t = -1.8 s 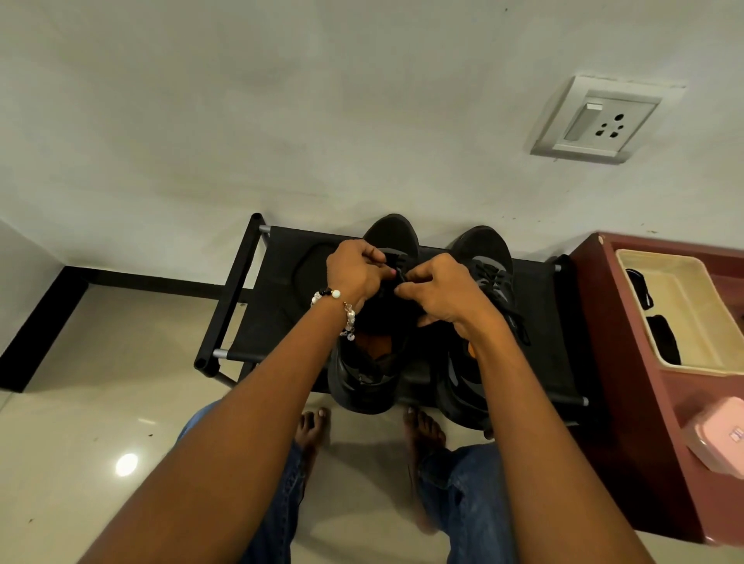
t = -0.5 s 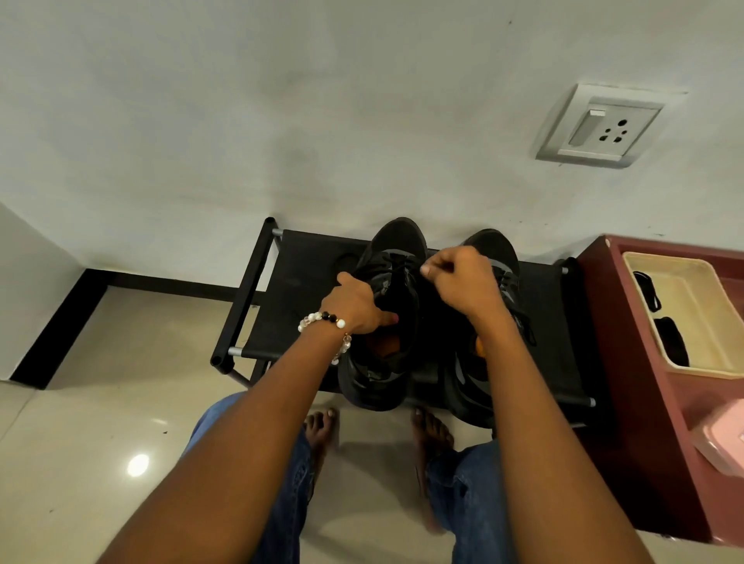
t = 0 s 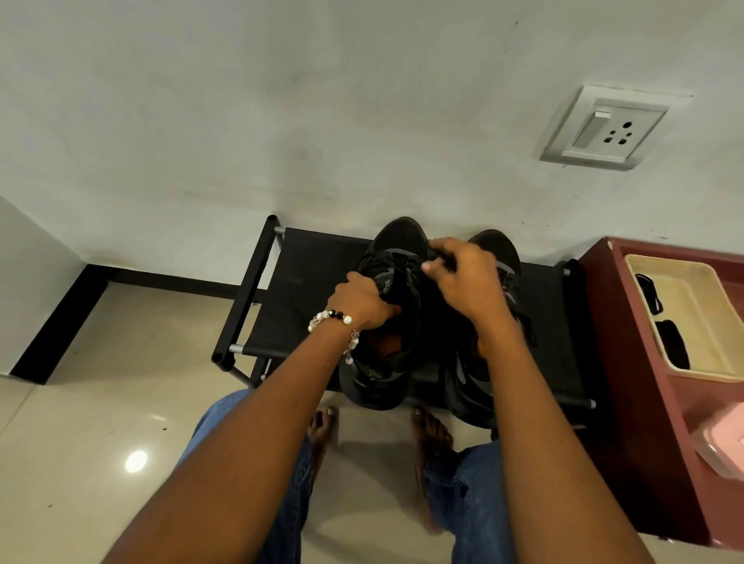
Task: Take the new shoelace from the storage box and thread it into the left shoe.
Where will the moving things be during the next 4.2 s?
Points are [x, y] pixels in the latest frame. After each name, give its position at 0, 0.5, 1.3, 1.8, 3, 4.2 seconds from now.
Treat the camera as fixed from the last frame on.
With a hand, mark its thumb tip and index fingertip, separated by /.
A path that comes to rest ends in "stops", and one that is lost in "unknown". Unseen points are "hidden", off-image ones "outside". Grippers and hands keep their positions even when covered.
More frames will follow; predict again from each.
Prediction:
black shoelace: [425, 261] [468, 230] [421, 273] [422, 269] [386, 267] [387, 268]
left hand: [402, 308]/[355, 284] [381, 301]/[364, 295] [391, 300]/[359, 285] [390, 300]/[359, 287] [387, 280]/[380, 267] [378, 271]/[378, 265]
right hand: [425, 263]/[427, 244] [506, 197]/[505, 199] [431, 266]/[424, 278] [432, 265]/[433, 287] [393, 265]/[393, 267] [385, 275]/[392, 266]

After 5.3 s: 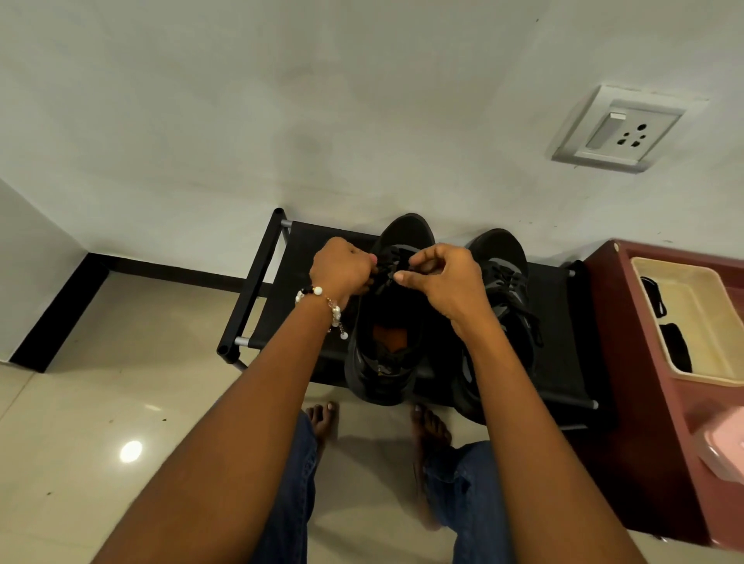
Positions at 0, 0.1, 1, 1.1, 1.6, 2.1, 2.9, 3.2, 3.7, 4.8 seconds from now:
black shoelace: [387, 265] [383, 264] [378, 245] [365, 230] [394, 265] [367, 258] [374, 266] [374, 269] [389, 264] [375, 218]
left hand: [372, 258]/[374, 264] [362, 250]/[368, 253] [364, 213]/[374, 226] [331, 183]/[342, 191] [386, 261]/[377, 271] [353, 195]/[351, 214] [367, 250]/[367, 262] [356, 262]/[330, 273] [372, 253]/[360, 274] [333, 206]/[324, 177]
right hand: [391, 276]/[408, 264] [392, 296]/[418, 285] [413, 306]/[423, 309] [413, 307]/[423, 308] [410, 293]/[417, 302] [410, 296]/[417, 302] [414, 297]/[419, 303] [413, 297]/[419, 302] [411, 296]/[417, 301] [411, 233]/[396, 247]

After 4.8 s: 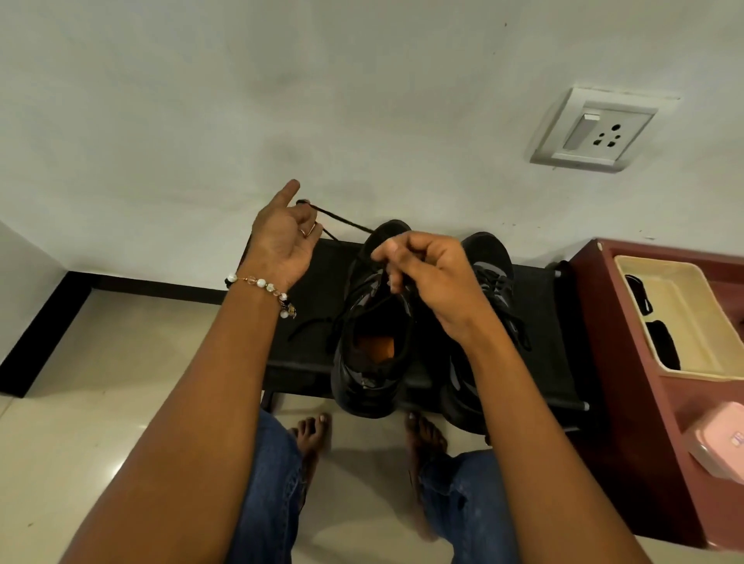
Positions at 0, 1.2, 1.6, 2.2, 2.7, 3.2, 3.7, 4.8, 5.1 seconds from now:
black shoelace: [355, 227] [406, 259] [398, 271] [399, 275] [400, 278] [412, 279] [412, 277] [455, 232] [424, 261]
left hand: [311, 217]/[303, 187] [402, 267]/[408, 246] [391, 267]/[392, 266] [393, 275]/[390, 276] [394, 281]/[393, 278] [397, 286]/[389, 269] [388, 328]/[334, 280] [387, 325]/[351, 293] [391, 322]/[352, 284]
right hand: [390, 242]/[375, 256] [409, 260]/[406, 255] [387, 291]/[402, 279] [405, 291]/[406, 295] [396, 293]/[397, 300] [426, 267]/[420, 276] [413, 285]/[415, 275] [477, 220]/[473, 217] [420, 262]/[420, 261]

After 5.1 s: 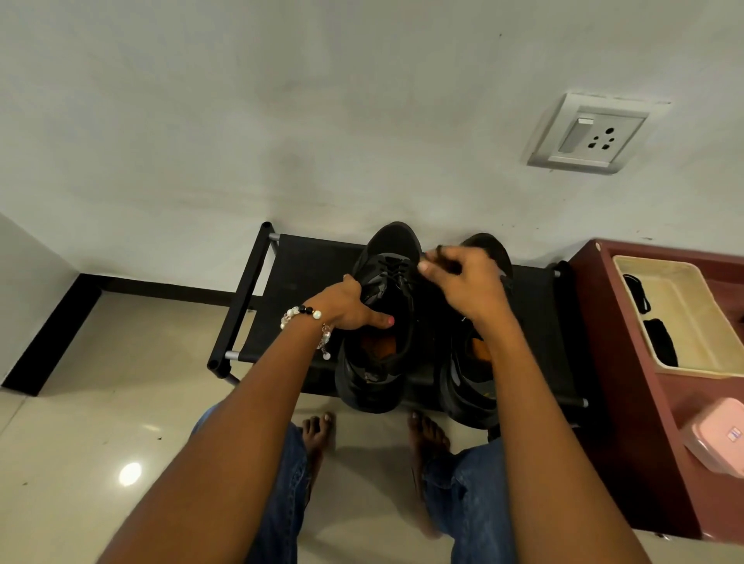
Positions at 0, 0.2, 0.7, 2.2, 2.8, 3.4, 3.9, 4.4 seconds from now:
black shoelace: [424, 261] [405, 281] [415, 281] [385, 276] [378, 278] [384, 278] [376, 278] [372, 274]
left hand: [393, 320]/[355, 284] [395, 316]/[365, 281] [392, 313]/[362, 280] [378, 291]/[376, 278] [369, 284]/[371, 276] [378, 279]/[379, 286] [369, 275]/[372, 278] [364, 270]/[363, 288]
right hand: [420, 262]/[421, 261] [410, 281]/[422, 293] [423, 283]/[415, 294] [395, 273]/[395, 270] [385, 284]/[386, 281] [387, 285]/[388, 280] [382, 286]/[390, 260] [376, 290]/[395, 269]

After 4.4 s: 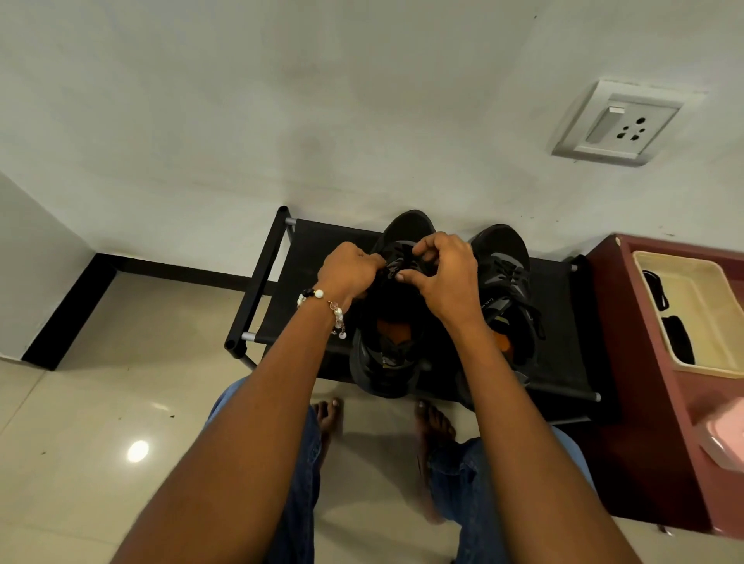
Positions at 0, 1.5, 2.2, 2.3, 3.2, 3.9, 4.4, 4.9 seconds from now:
black shoelace: [389, 261] [373, 251] [352, 234] [356, 233] [395, 268] [379, 262] [378, 215] [389, 214]
left hand: [381, 257]/[380, 274] [379, 238]/[367, 210] [322, 198]/[320, 203] [320, 193]/[321, 204] [386, 267]/[385, 267] [371, 227]/[374, 235] [376, 179]/[396, 167] [343, 215]/[332, 187]
right hand: [394, 276]/[414, 256] [418, 300]/[426, 309] [418, 303]/[421, 311] [417, 303]/[421, 312] [418, 303]/[423, 310] [416, 304]/[422, 313] [361, 248]/[368, 236] [455, 229]/[440, 237]

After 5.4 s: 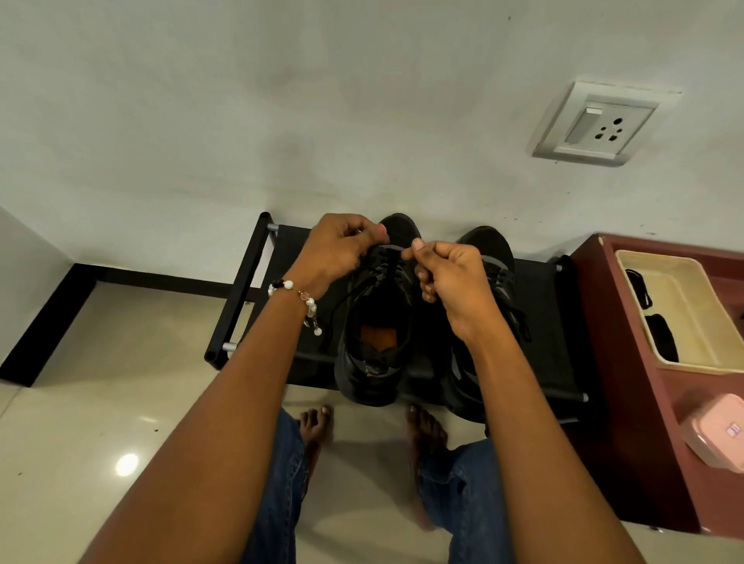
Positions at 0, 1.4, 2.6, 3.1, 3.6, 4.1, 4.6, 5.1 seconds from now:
black shoelace: [394, 251] [399, 273] [402, 278] [403, 273] [430, 275] [439, 250] [403, 278] [428, 281]
left hand: [382, 228]/[385, 241] [389, 272]/[392, 274] [396, 283]/[398, 284] [398, 278]/[396, 279] [388, 319]/[341, 280] [384, 317]/[352, 297] [394, 306]/[360, 283] [394, 304]/[362, 285]
right hand: [416, 242]/[403, 259] [402, 296]/[411, 299] [407, 302]/[399, 293] [407, 274]/[406, 285] [469, 221]/[465, 220] [464, 231]/[458, 235] [410, 280]/[410, 286] [464, 233]/[462, 258]

